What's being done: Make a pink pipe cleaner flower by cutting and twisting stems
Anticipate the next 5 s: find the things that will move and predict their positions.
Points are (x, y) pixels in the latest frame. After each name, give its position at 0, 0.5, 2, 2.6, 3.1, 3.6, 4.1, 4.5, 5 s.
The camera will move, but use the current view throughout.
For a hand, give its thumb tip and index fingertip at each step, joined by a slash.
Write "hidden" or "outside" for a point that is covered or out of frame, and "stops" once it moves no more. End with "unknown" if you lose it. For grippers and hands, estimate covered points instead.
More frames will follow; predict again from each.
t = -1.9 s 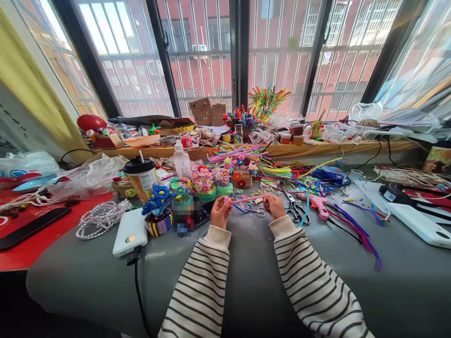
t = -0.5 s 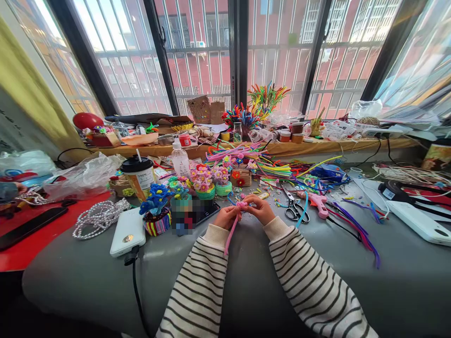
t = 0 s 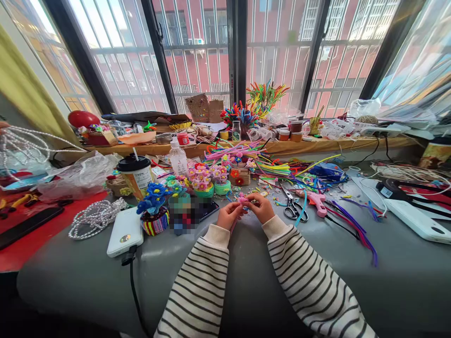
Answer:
left hand: (243, 207)/(244, 205) (243, 207)/(242, 207) (243, 206)/(245, 208) (243, 208)/(244, 213) (237, 205)/(240, 205) (240, 205)/(243, 211) (241, 207)/(243, 215) (241, 207)/(244, 211) (240, 206)/(244, 209)

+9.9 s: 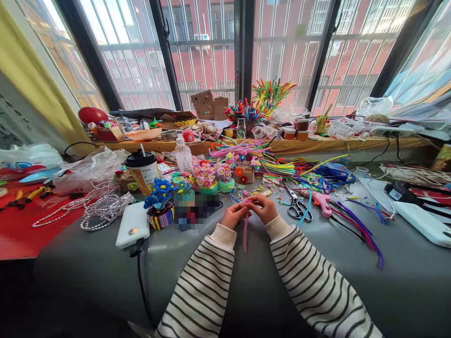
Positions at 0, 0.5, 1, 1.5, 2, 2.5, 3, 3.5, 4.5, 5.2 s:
left hand: (249, 208)/(248, 208) (254, 212)/(253, 211) (255, 215)/(254, 217) (255, 212)/(253, 217) (253, 214)/(250, 218) (253, 213)/(251, 217) (248, 210)/(248, 208) (246, 208)/(244, 209) (250, 211)/(248, 213) (251, 211)/(248, 213)
right hand: (248, 205)/(246, 202) (246, 206)/(244, 202) (250, 201)/(253, 209) (250, 200)/(253, 208) (249, 203)/(252, 211) (250, 202)/(252, 209) (258, 195)/(246, 200) (242, 208)/(242, 197) (246, 205)/(249, 206) (247, 202)/(249, 206)

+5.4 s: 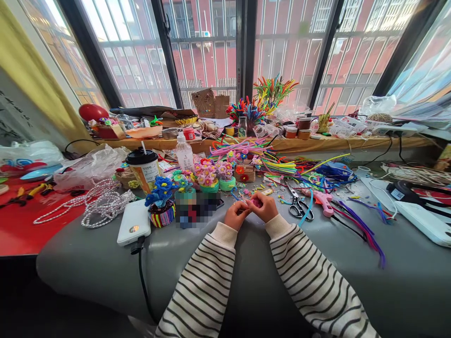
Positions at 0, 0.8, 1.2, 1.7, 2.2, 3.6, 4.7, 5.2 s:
pink pipe cleaner flower: (252, 203) (252, 203) (251, 202) (245, 199) (242, 198) (243, 197) (239, 190) (242, 190)
left hand: (251, 210)/(249, 212) (252, 211)/(250, 212) (253, 210)/(251, 212) (247, 207)/(247, 205) (243, 204)/(245, 205) (243, 203)/(245, 202) (236, 200)/(238, 204) (240, 201)/(241, 205)
right hand: (247, 203)/(251, 204) (249, 201)/(251, 205) (248, 201)/(251, 204) (247, 203)/(244, 201) (262, 192)/(256, 196) (247, 198)/(245, 203) (243, 214)/(242, 224) (239, 214)/(244, 224)

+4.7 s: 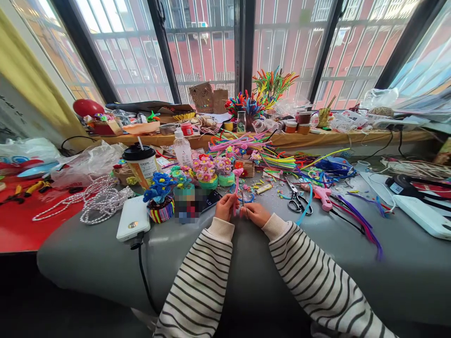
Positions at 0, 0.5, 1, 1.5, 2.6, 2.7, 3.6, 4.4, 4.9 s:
left hand: (235, 195)/(237, 199) (238, 196)/(240, 201) (241, 192)/(242, 198) stops
right hand: (242, 209)/(241, 219) (238, 209)/(243, 219) (240, 205)/(245, 216) (240, 206)/(246, 217) (241, 205)/(248, 216) (241, 205)/(249, 216) (242, 203)/(247, 217) (243, 203)/(249, 217) (242, 205)/(251, 216)

